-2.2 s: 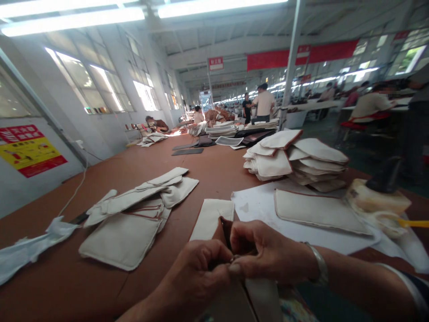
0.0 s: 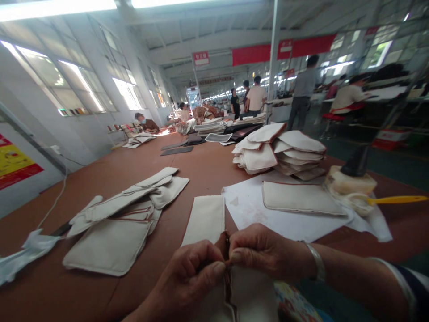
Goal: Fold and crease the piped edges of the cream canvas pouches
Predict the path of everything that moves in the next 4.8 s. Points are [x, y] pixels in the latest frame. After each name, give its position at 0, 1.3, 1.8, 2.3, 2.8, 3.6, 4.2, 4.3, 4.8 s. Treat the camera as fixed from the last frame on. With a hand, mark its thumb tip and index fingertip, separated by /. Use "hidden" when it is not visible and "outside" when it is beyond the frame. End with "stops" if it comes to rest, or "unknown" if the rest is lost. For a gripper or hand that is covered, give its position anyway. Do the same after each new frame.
cream canvas pouch with brown piping: [241, 291] [217, 289] [224, 297] [246, 291] [253, 286] [254, 291] [255, 304] [258, 304] [271, 296]
left hand: [228, 265]/[220, 279] [192, 281]/[189, 282] [234, 281]/[226, 279] [241, 289]/[232, 273] [251, 266]/[246, 271] [243, 261]/[243, 276] [260, 270]/[249, 281] [258, 272]/[248, 284] [259, 273]/[246, 289]
right hand: [234, 261]/[239, 274] [225, 277]/[232, 260] [221, 291]/[201, 241] [244, 274]/[252, 266] [254, 265]/[256, 266] [256, 265]/[255, 267] [269, 284]/[258, 281] [269, 270]/[259, 268] [263, 255]/[271, 276]

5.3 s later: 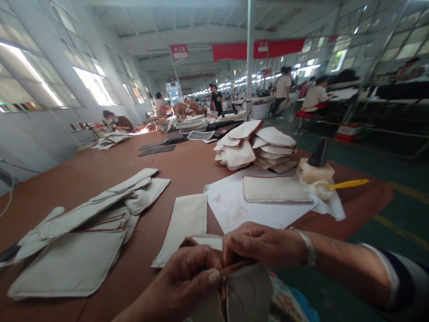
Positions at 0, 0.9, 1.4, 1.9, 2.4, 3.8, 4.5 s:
cream canvas pouch with brown piping: [238, 288] [220, 270] [213, 287] [223, 273] [190, 157] [240, 131] [240, 131]
cream canvas pouch with brown piping: [184, 226] [184, 226] [184, 226] [184, 226] [184, 226] [193, 282] [205, 290]
left hand: [224, 274]/[216, 289] [207, 266]/[206, 279] [187, 271]/[196, 283] [201, 259]/[199, 260] [148, 191]/[141, 184] [149, 268]/[164, 254] [201, 278]/[196, 266]
right hand: [230, 243]/[239, 274] [240, 187]/[224, 196] [226, 255]/[228, 261] [236, 240]/[225, 231] [218, 135]/[216, 140] [177, 260]/[188, 250] [197, 251]/[200, 253]

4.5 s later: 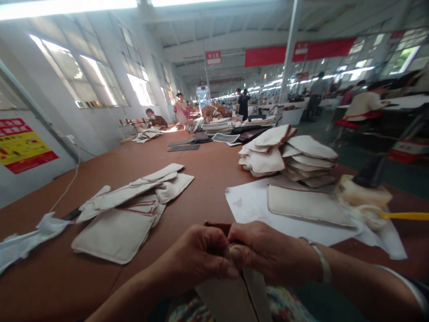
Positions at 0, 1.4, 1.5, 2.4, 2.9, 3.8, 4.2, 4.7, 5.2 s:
cream canvas pouch with brown piping: [238, 291] [260, 281] [261, 284] [284, 294] [285, 296] [273, 288] [270, 293] [275, 296] [269, 297]
left hand: [239, 277]/[230, 264] [253, 255]/[251, 269] [252, 259]/[253, 270] [270, 266]/[251, 285] [275, 277]/[258, 277] [244, 258]/[247, 269] [236, 256]/[243, 259] [248, 261]/[245, 280] [235, 249]/[241, 257]
right hand: [234, 250]/[234, 253] [261, 256]/[255, 254] [263, 258]/[258, 259] [276, 257]/[282, 278] [273, 262]/[276, 274] [261, 252]/[259, 267] [264, 262]/[265, 276] [263, 260]/[262, 278] [262, 269]/[269, 286]

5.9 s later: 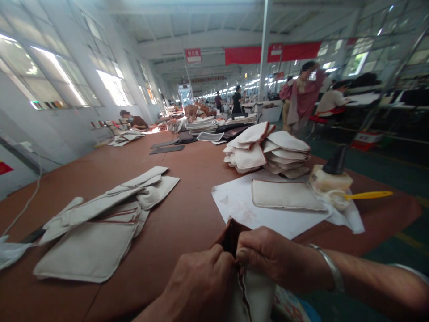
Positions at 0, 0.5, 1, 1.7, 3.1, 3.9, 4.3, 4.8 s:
cream canvas pouch with brown piping: [251, 291] [246, 293] [250, 301] [245, 304] [206, 278] [211, 283] [216, 293] [228, 286]
left hand: [223, 266]/[228, 277] [220, 266]/[227, 270] [226, 272]/[233, 268] [234, 284]/[237, 287] [195, 249]/[182, 264] [198, 277]/[208, 274] [227, 278]/[218, 274] [223, 262]/[218, 271]
right hand: [236, 254]/[250, 266] [233, 260]/[247, 272] [237, 267]/[243, 276] [248, 273]/[247, 276] [209, 257]/[216, 249] [223, 261]/[220, 258] [227, 261]/[229, 269] [223, 251]/[229, 260]

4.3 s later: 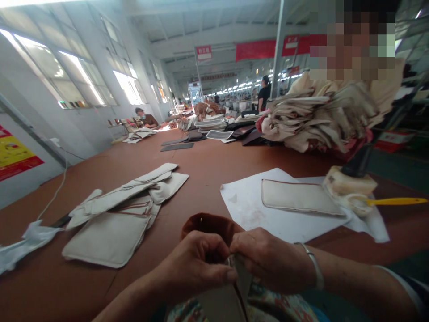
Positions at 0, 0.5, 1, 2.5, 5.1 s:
cream canvas pouch with brown piping: [228, 289] [241, 284] [247, 290] [244, 298] [248, 152]
bunch of cream canvas pouches: [161, 181] [161, 181] [161, 181] [161, 181] [187, 198]
left hand: [239, 275]/[229, 270] [235, 260]/[229, 268] [231, 259]/[231, 276] [248, 284]/[237, 287] [188, 227]/[192, 228]
right hand: [239, 259]/[241, 267] [236, 248]/[241, 258] [238, 265]/[242, 266] [249, 274]/[258, 282] [231, 202]/[228, 209]

